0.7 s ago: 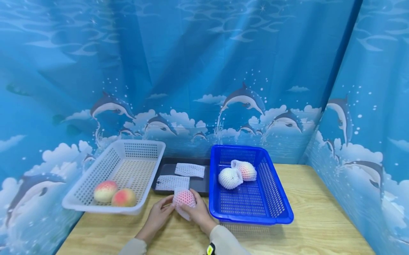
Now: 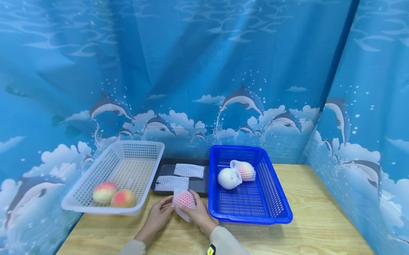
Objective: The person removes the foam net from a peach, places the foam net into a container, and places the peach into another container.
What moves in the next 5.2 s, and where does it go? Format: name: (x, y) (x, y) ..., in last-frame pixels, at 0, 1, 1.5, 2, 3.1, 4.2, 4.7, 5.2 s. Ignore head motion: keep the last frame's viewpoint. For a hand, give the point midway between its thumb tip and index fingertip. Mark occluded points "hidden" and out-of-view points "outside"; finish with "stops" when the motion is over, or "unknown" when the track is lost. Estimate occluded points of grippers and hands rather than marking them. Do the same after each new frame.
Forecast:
left hand: (174, 200) (169, 195) (167, 193) (156, 194) (154, 194) (172, 194) (175, 198) (175, 197)
right hand: (185, 198) (185, 197) (185, 195) (204, 189) (208, 188) (183, 200) stops

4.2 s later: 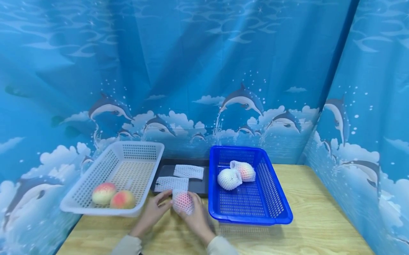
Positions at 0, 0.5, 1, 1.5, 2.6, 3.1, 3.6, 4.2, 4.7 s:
pink and yellow peach: (183, 203) (183, 201) (183, 202) (183, 202) (184, 195) (186, 195) stops
white foam net: (182, 203) (183, 202) (183, 202) (183, 202) (183, 195) (187, 195) (189, 195) stops
left hand: (172, 195) (175, 198) (175, 198) (174, 197) (167, 188) (169, 188) (172, 193) (174, 195) (176, 192)
right hand: (182, 200) (181, 200) (182, 200) (183, 200) (184, 193) (188, 193) (192, 192) stops

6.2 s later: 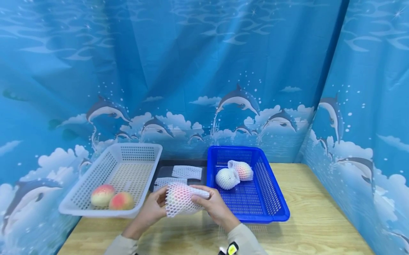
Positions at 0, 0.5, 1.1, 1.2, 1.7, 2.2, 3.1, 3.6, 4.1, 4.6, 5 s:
pink and yellow peach: (179, 197) (177, 196) (174, 198) (173, 198) (166, 197) (159, 196) (132, 184) (125, 174) (128, 171) (132, 177) (133, 183)
white foam net: (184, 198) (182, 198) (182, 199) (184, 199) (189, 197) (192, 190) (192, 167) (186, 167) (178, 169) (180, 174) (180, 178)
left hand: (174, 198) (171, 196) (169, 198) (168, 198) (165, 195) (157, 193) (130, 178) (122, 169) (126, 166) (132, 173) (133, 179)
right hand: (190, 193) (192, 193) (194, 194) (195, 194) (200, 192) (204, 186) (204, 166) (196, 165) (188, 168) (189, 175) (191, 181)

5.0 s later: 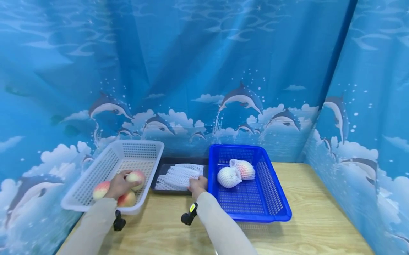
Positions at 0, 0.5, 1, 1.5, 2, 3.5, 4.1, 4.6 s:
right hand: (192, 179) (192, 182) (191, 184) (190, 182) (190, 178) (195, 159) (212, 155) (228, 157)

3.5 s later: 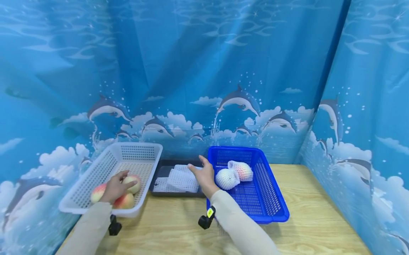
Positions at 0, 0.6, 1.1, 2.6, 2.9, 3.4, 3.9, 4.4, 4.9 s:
pale peach in foam net: (227, 178) (227, 178) (227, 178) (225, 178) (224, 178) (224, 178) (224, 176) (226, 170) (224, 167)
left hand: (130, 176) (128, 174) (132, 171) (166, 182) (168, 185) (167, 185) (165, 185) (163, 184) (161, 182)
right hand: (194, 160) (211, 156) (226, 159) (223, 174) (221, 177) (221, 177) (223, 173) (225, 167) (224, 163)

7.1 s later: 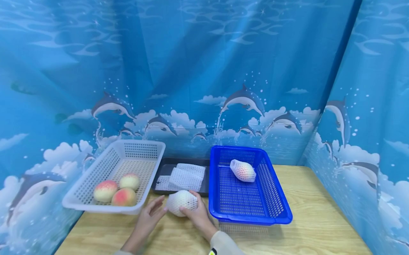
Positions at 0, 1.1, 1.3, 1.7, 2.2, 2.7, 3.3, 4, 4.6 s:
left hand: (164, 202) (166, 203) (166, 203) (166, 203) (166, 200) (164, 199) (155, 199) (152, 197) (158, 194)
right hand: (185, 199) (189, 199) (188, 199) (187, 198) (184, 195) (192, 191) (216, 193) stops

